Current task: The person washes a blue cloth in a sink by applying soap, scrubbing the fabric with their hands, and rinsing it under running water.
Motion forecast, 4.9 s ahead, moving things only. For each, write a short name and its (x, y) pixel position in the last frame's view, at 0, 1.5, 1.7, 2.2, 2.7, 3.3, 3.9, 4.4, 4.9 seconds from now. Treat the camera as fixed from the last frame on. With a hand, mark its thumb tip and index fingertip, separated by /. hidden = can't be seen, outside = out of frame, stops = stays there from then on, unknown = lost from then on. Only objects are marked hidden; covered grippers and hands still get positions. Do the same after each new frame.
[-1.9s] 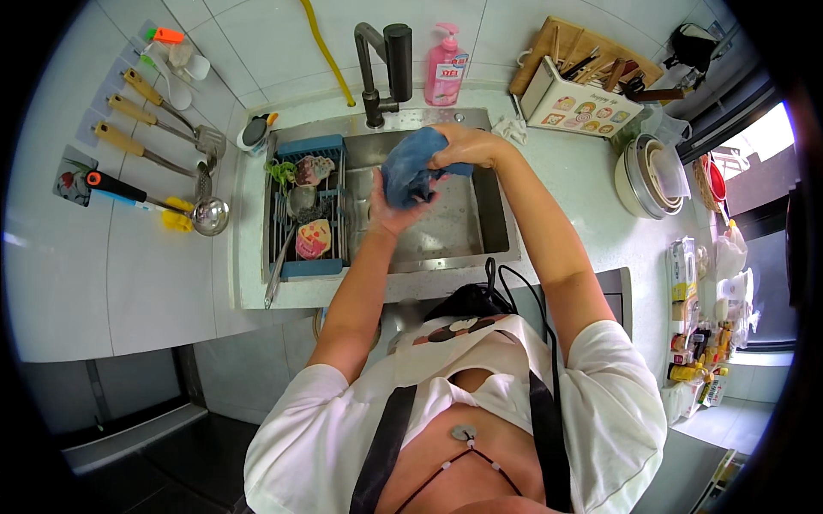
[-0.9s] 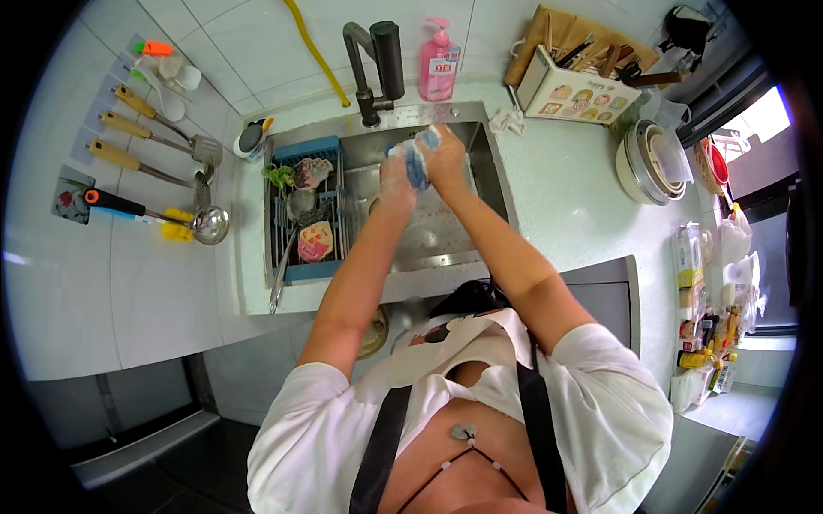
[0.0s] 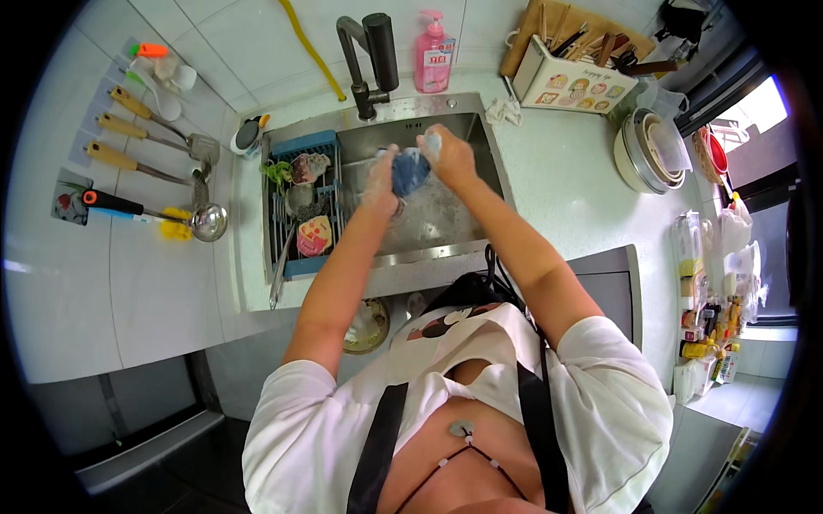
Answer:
blue cloth: (410, 170) (402, 159) (395, 163) (395, 157) (396, 155) (393, 151) (380, 157) (397, 158) (408, 159)
left hand: (390, 146)/(397, 151) (371, 134)/(379, 129) (364, 141)/(371, 135) (347, 140)/(356, 138) (356, 138)/(367, 135) (393, 136)/(412, 140) (400, 150)/(409, 142) (410, 149)/(420, 142) (380, 134)/(391, 132)
right hand: (420, 139)/(432, 137) (431, 149)/(411, 167) (422, 167)/(414, 167) (434, 141)/(428, 146) (424, 165)/(428, 135) (409, 153)/(418, 145) (383, 173)/(389, 159) (411, 142)/(419, 138) (441, 158)/(442, 153)

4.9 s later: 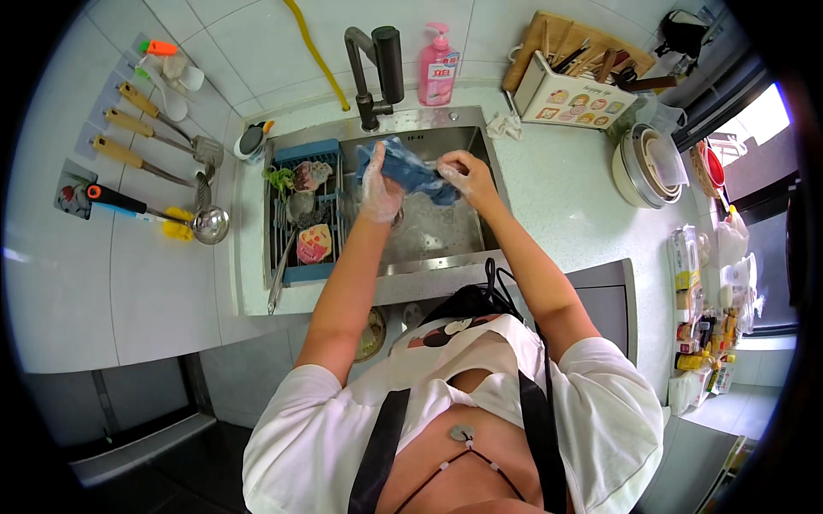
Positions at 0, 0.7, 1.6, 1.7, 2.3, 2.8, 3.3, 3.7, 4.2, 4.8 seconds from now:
blue cloth: (409, 171) (404, 169) (413, 176) (414, 174) (410, 164) (402, 159) (392, 159) (415, 163) (406, 162) (388, 169)
left hand: (383, 145)/(393, 143) (360, 151)/(384, 145) (386, 161)/(401, 170) (386, 163)/(395, 170) (399, 141)/(412, 138) (389, 142)/(404, 140) (363, 145)/(368, 141) (358, 173)/(382, 176) (367, 155)/(384, 156) (388, 150)/(400, 148)
right hand: (442, 171)/(443, 165) (425, 186)/(421, 169) (436, 170)/(419, 162) (438, 169)/(424, 159) (405, 149)/(413, 135) (393, 161)/(400, 145) (426, 176)/(423, 154) (420, 153)/(422, 154) (414, 151)/(415, 135) (375, 163)/(386, 157)

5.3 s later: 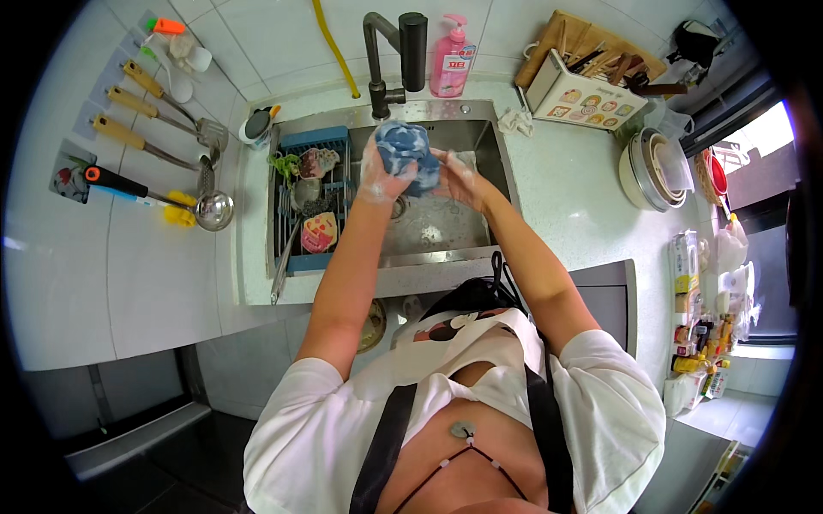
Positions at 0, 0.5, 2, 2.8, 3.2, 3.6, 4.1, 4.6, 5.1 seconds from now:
blue cloth: (406, 154) (414, 150) (418, 157) (430, 160) (440, 148) (441, 154) (420, 164) (421, 156) (414, 169)
left hand: (404, 148)/(405, 130) (364, 125)/(386, 124) (403, 134)/(414, 137) (407, 135)/(423, 139) (405, 154)/(402, 139) (416, 162)/(423, 145) (389, 137)/(410, 146) (395, 141)/(410, 148) (395, 141)/(413, 144)
right hand: (442, 157)/(427, 154) (454, 160)/(451, 145) (397, 165)/(410, 148) (455, 125)/(457, 131) (471, 107)/(458, 115) (473, 114)/(456, 115) (443, 178)/(436, 140) (446, 157)/(442, 139) (432, 178)/(425, 145)

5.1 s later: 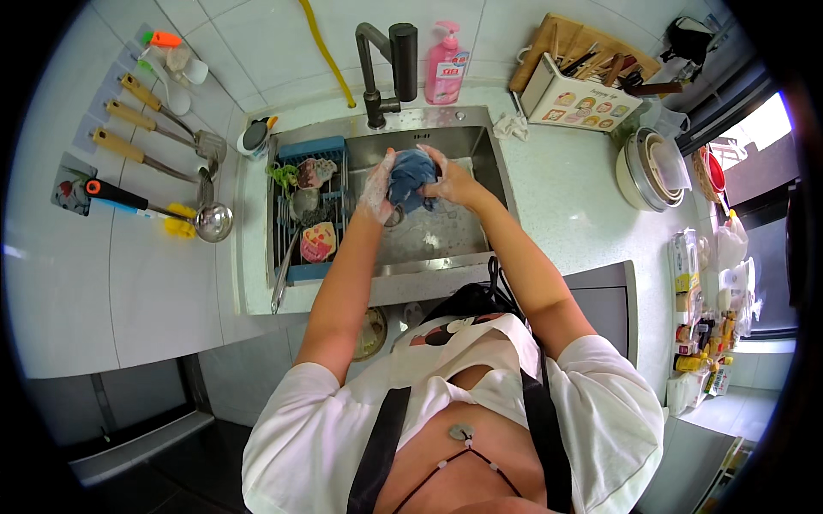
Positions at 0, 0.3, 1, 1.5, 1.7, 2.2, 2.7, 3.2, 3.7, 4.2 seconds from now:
blue cloth: (410, 177) (432, 169) (419, 162) (424, 160) (422, 161) (405, 168) (408, 170) (403, 167) (397, 166) (398, 175)
left hand: (391, 151)/(408, 153) (401, 168)/(410, 166) (380, 143)/(405, 138) (405, 142)/(422, 144) (412, 144)/(424, 141) (412, 148)/(421, 146) (383, 151)/(394, 152) (388, 149)/(396, 132) (390, 142)/(399, 147) (384, 156)/(384, 159)
right hand: (428, 186)/(421, 153) (439, 156)/(437, 141) (440, 157)/(440, 137) (413, 160)/(423, 145) (416, 151)/(425, 138) (402, 163)/(410, 149) (426, 151)/(429, 149) (401, 194)/(396, 170) (399, 160)/(403, 152) (410, 146)/(408, 147)

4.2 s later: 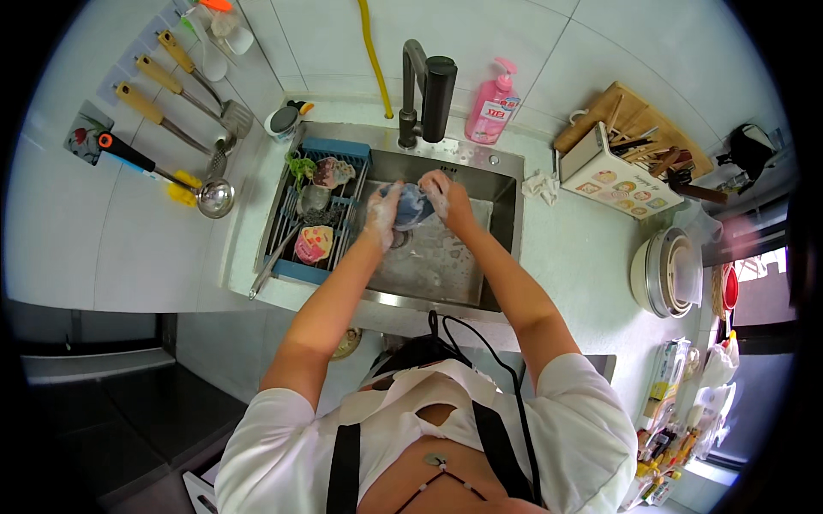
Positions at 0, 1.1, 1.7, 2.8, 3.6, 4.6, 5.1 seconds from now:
blue cloth: (409, 206) (377, 249) (375, 214) (468, 168) (363, 207) (432, 169) (467, 167)
dark gray faucet handle: (423, 130) (447, 119) (427, 130) stops
left hand: (401, 183)/(401, 185) (365, 222)/(355, 223) (367, 189)/(364, 189) (462, 177)/(465, 169) (362, 188)/(359, 183) (415, 144)/(427, 144) (443, 126)/(454, 131)
right hand: (429, 181)/(428, 181) (440, 135)/(441, 135) (425, 146)/(423, 159) (497, 242)/(490, 243) (434, 138)/(432, 151) (438, 169)/(445, 155) (460, 179)/(479, 153)

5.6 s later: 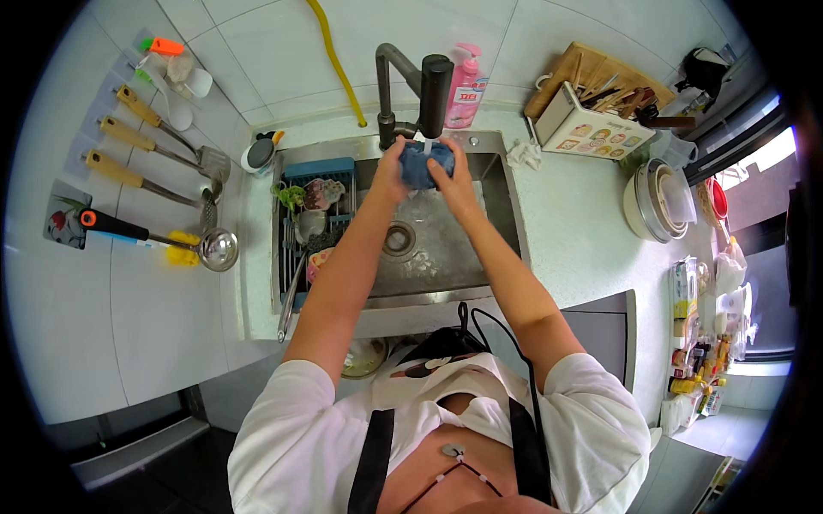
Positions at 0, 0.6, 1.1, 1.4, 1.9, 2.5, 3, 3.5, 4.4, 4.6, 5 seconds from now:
blue cloth: (424, 164) (431, 168) (428, 178) (410, 170) (404, 178) (437, 164) (419, 164) (422, 171) (416, 173) (414, 167) (433, 172)
left hand: (399, 133)/(418, 140) (415, 140)/(421, 150) (414, 163)/(416, 162) (400, 138)/(402, 133) (377, 146)/(386, 147) (407, 142)/(415, 140) (403, 140)/(415, 149) (383, 160)/(375, 150) (415, 110)/(425, 122) (404, 115)/(415, 127) (401, 155)/(410, 163)
right hand: (436, 162)/(444, 140) (437, 141)/(439, 143) (440, 159)/(437, 140) (435, 186)/(429, 167) (432, 182)/(431, 160) (445, 146)/(464, 130) (429, 144)/(433, 142) (455, 145)/(452, 152) (423, 203)/(425, 154) (424, 192)/(425, 160) (444, 168)/(439, 146)

